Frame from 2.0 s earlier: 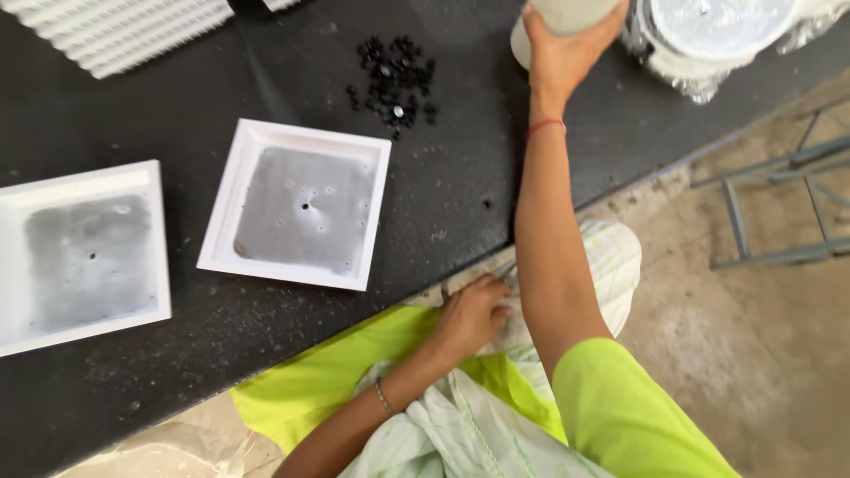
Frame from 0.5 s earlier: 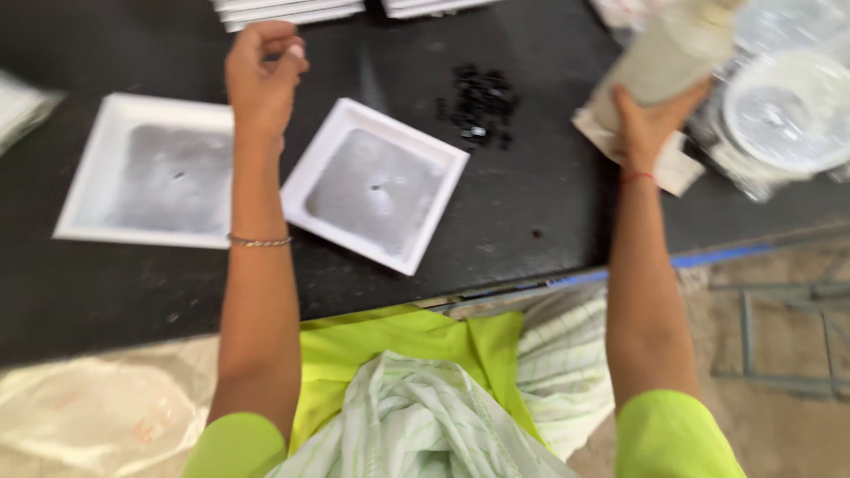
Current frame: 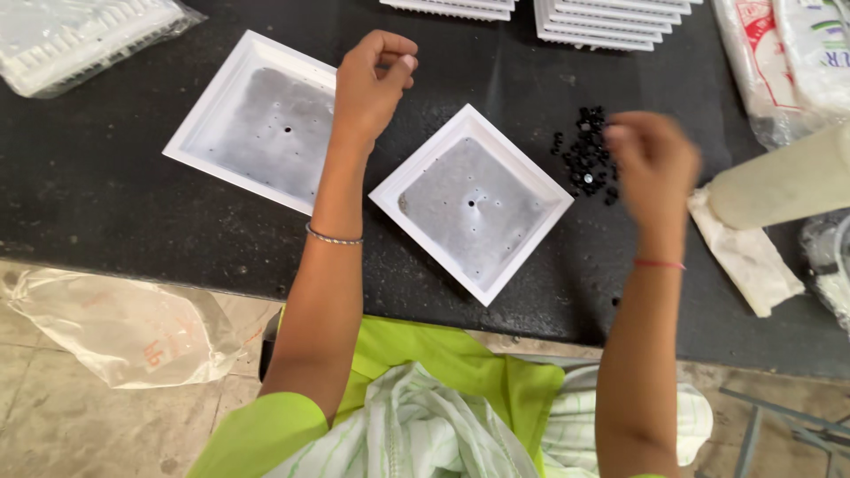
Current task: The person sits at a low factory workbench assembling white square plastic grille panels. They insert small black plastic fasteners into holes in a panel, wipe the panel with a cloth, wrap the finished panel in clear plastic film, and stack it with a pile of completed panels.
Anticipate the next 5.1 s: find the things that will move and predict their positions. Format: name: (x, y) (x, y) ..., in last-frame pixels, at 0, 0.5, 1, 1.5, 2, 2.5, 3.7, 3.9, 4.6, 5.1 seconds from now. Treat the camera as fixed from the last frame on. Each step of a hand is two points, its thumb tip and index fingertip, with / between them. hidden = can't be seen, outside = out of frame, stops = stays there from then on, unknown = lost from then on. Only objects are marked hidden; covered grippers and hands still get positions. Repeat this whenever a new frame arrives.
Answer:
white square plastic panel: (470, 203) (470, 205) (469, 202) (470, 206) (469, 199) (422, 65) (388, 32) (384, 30) outside outside
left hand: (409, 62)/(410, 54) (415, 68)/(414, 58) (419, 75)/(419, 64) (447, 129)/(428, 130) (457, 143)/(445, 150) (357, 30)/(365, 40) (321, 18)/(334, 16) (324, 13)/(337, 24) (283, 7)/outside (269, 17)/(319, 14)
right hand: (622, 139)/(622, 134) (507, 161)/(518, 154) (498, 157)/(512, 157) (504, 158)/(513, 159) (508, 144)/(511, 141) (580, 102)/(585, 93) (456, 130)/(451, 93) (452, 110)/(439, 86) (486, 24)/(466, 14) outside

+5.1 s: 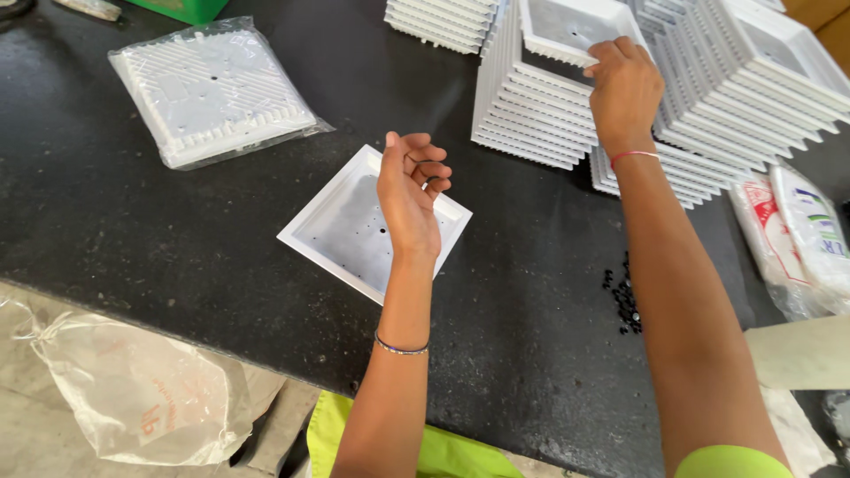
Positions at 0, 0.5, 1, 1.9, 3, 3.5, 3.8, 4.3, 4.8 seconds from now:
white square plastic panel: (578, 32) (576, 40) (571, 46) hidden (556, 42) hidden hidden hidden hidden
white square plastic panel: (373, 228) (373, 228) (373, 228) (492, 260) (529, 242) (538, 247) (543, 241) (549, 238) (542, 235)
left hand: (388, 139)/(424, 142) (392, 140)/(428, 146) (425, 146)/(433, 154) (520, 219)/(517, 188) (469, 200)/(476, 194) (476, 207)/(488, 184) (481, 212)/(495, 183) (475, 211)/(492, 187) (465, 214)/(484, 196)
right hand: (601, 68)/(596, 61) (587, 78)/(589, 68) (578, 91)/(588, 76) (590, 255)/(590, 251) (579, 260)/(578, 257) (594, 261)/(593, 251) (595, 259)/(602, 250) (606, 259)/(610, 249) (596, 260)/(597, 241)

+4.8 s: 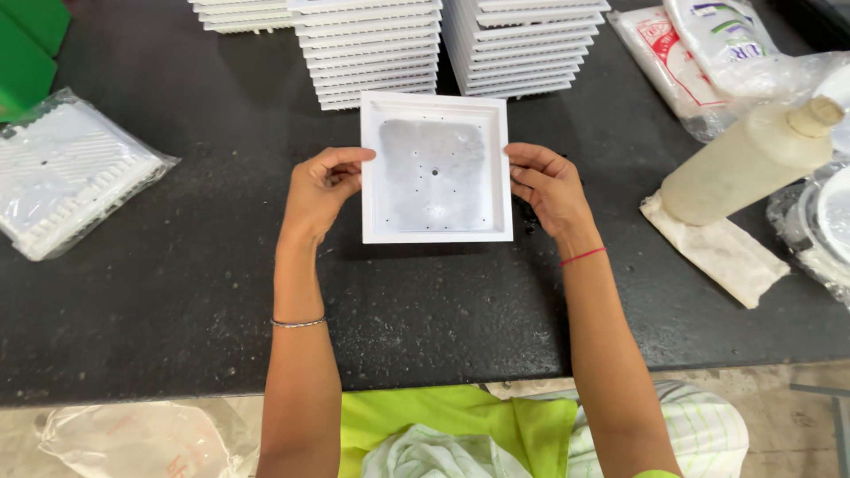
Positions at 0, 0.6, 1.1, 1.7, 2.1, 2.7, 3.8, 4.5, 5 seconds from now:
white square plastic panel: (434, 171) (435, 169) (428, 154) (408, 207) (415, 208) (432, 215) (448, 219) (454, 217) (455, 215)
left hand: (364, 181)/(371, 157) (355, 168)/(362, 150) (350, 158)/(349, 142) (360, 193)/(347, 186) (368, 194)/(355, 185) (387, 203)/(371, 196) (396, 191)/(371, 192) (404, 191)/(379, 194) (406, 188)/(383, 194)
right hand: (516, 169)/(510, 150) (520, 156)/(515, 145) (507, 160)/(506, 153) (483, 193)/(480, 192) (557, 156)/(573, 133) (509, 183)/(513, 179) (524, 168)/(521, 159) (526, 181)/(535, 169) (476, 205)/(472, 192)

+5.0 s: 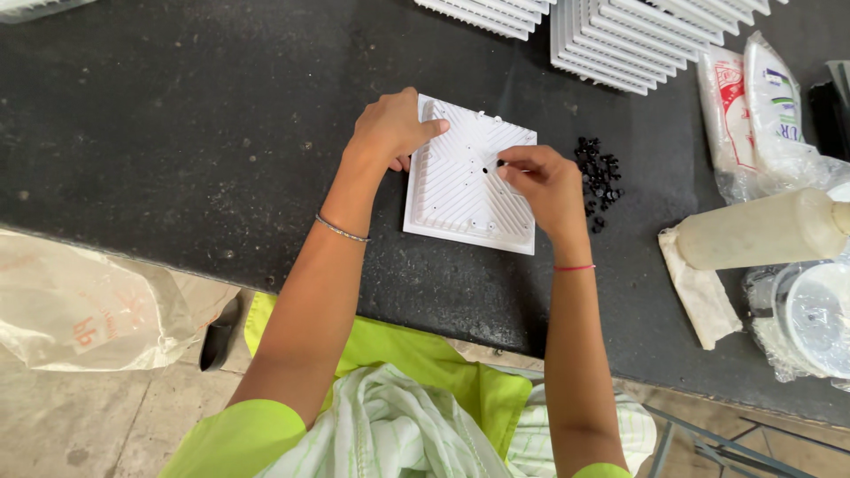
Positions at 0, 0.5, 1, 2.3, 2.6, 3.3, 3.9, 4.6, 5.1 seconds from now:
white square plastic panel: (478, 173) (479, 174) (480, 173) (478, 171) (480, 170) (476, 174) (478, 165) (466, 137) (449, 94)
small black plastic fastener: (501, 163) (491, 170) (491, 170) (490, 168) (491, 168) (483, 169) (484, 163) (468, 140) hidden
left hand: (444, 124)/(413, 120) (449, 126)/(418, 122) (449, 127)/(417, 123) (451, 128)/(416, 122) (452, 128)/(418, 121) (444, 127)/(412, 117) (429, 111)/(420, 118) (411, 75)/(416, 62) (376, 19)/outside
right hand: (505, 172)/(506, 157) (493, 178)/(491, 161) (500, 176)/(499, 158) (507, 209)/(495, 167) (518, 209)/(497, 165) (506, 182)/(485, 175) (558, 159)/(547, 128) (522, 175)/(511, 152) (517, 170)/(515, 159)

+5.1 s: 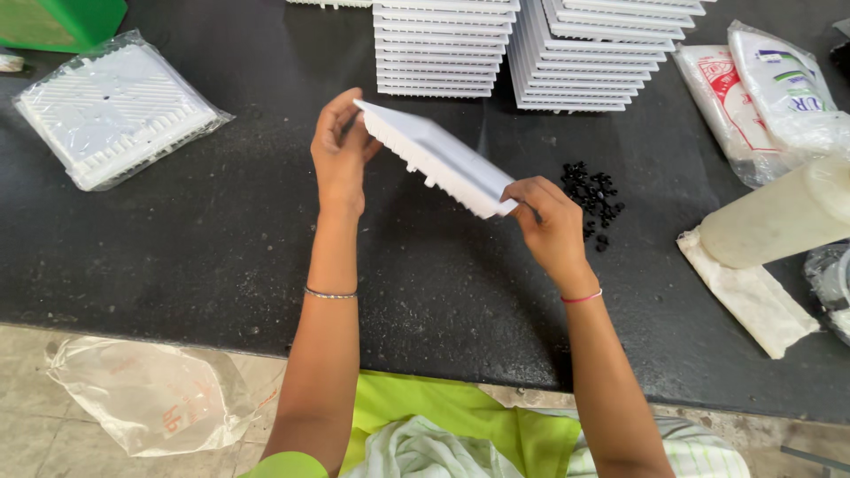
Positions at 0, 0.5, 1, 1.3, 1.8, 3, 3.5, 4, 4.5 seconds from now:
white square plastic panel: (436, 157) (455, 168) (462, 120) (458, 106) (458, 104) (415, 67) (381, 67) outside outside
left hand: (362, 115)/(358, 95) (381, 125)/(409, 136) (397, 148)/(409, 107) (385, 144)/(400, 101) (385, 147)/(400, 101) (379, 135)/(376, 83) (370, 124)/(370, 77) (320, 107)/(335, 67) (313, 116)/(327, 86)
right hand: (516, 208)/(509, 198) (542, 191)/(527, 187) (580, 172)/(593, 147) (578, 171)/(586, 152) (575, 172)/(582, 154) (500, 177)/(496, 165) (472, 143)/(452, 126) outside outside

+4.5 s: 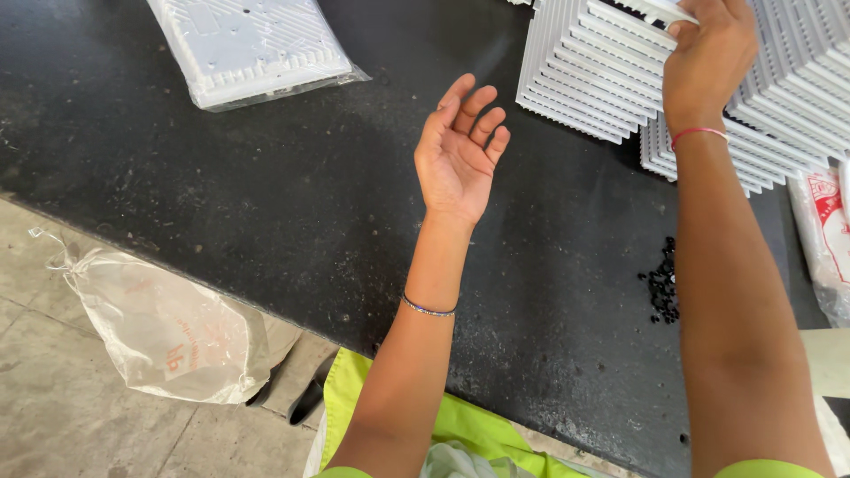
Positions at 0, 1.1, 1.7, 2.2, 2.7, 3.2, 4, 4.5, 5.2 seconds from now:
white square plastic panel: (657, 7) (710, 16) (710, 16) (710, 16) (710, 16) (710, 16) hidden hidden hidden
white panels in clear plastic wrap: (252, 37) (252, 37) (252, 37) (252, 37) (266, 38) (465, 166) (518, 211) (600, 225) (681, 269)
left hand: (447, 105)/(468, 77) (430, 95)/(443, 83) (412, 86)/(424, 81) (329, 23)/(377, 24) (354, 57)/(358, 49) (494, 221)/(500, 231) (415, 129)/(410, 135) (529, 148)/(532, 121) (620, 199)/(632, 163)
right hand: (690, 37)/(687, 15) (620, 202)/(624, 184) (614, 222)/(608, 212) (608, 215)/(600, 208) (605, 216)/(596, 210) (593, 214)/(585, 211) (553, 217)/(554, 199) (585, 205)/(577, 201) (610, 204)/(599, 184)

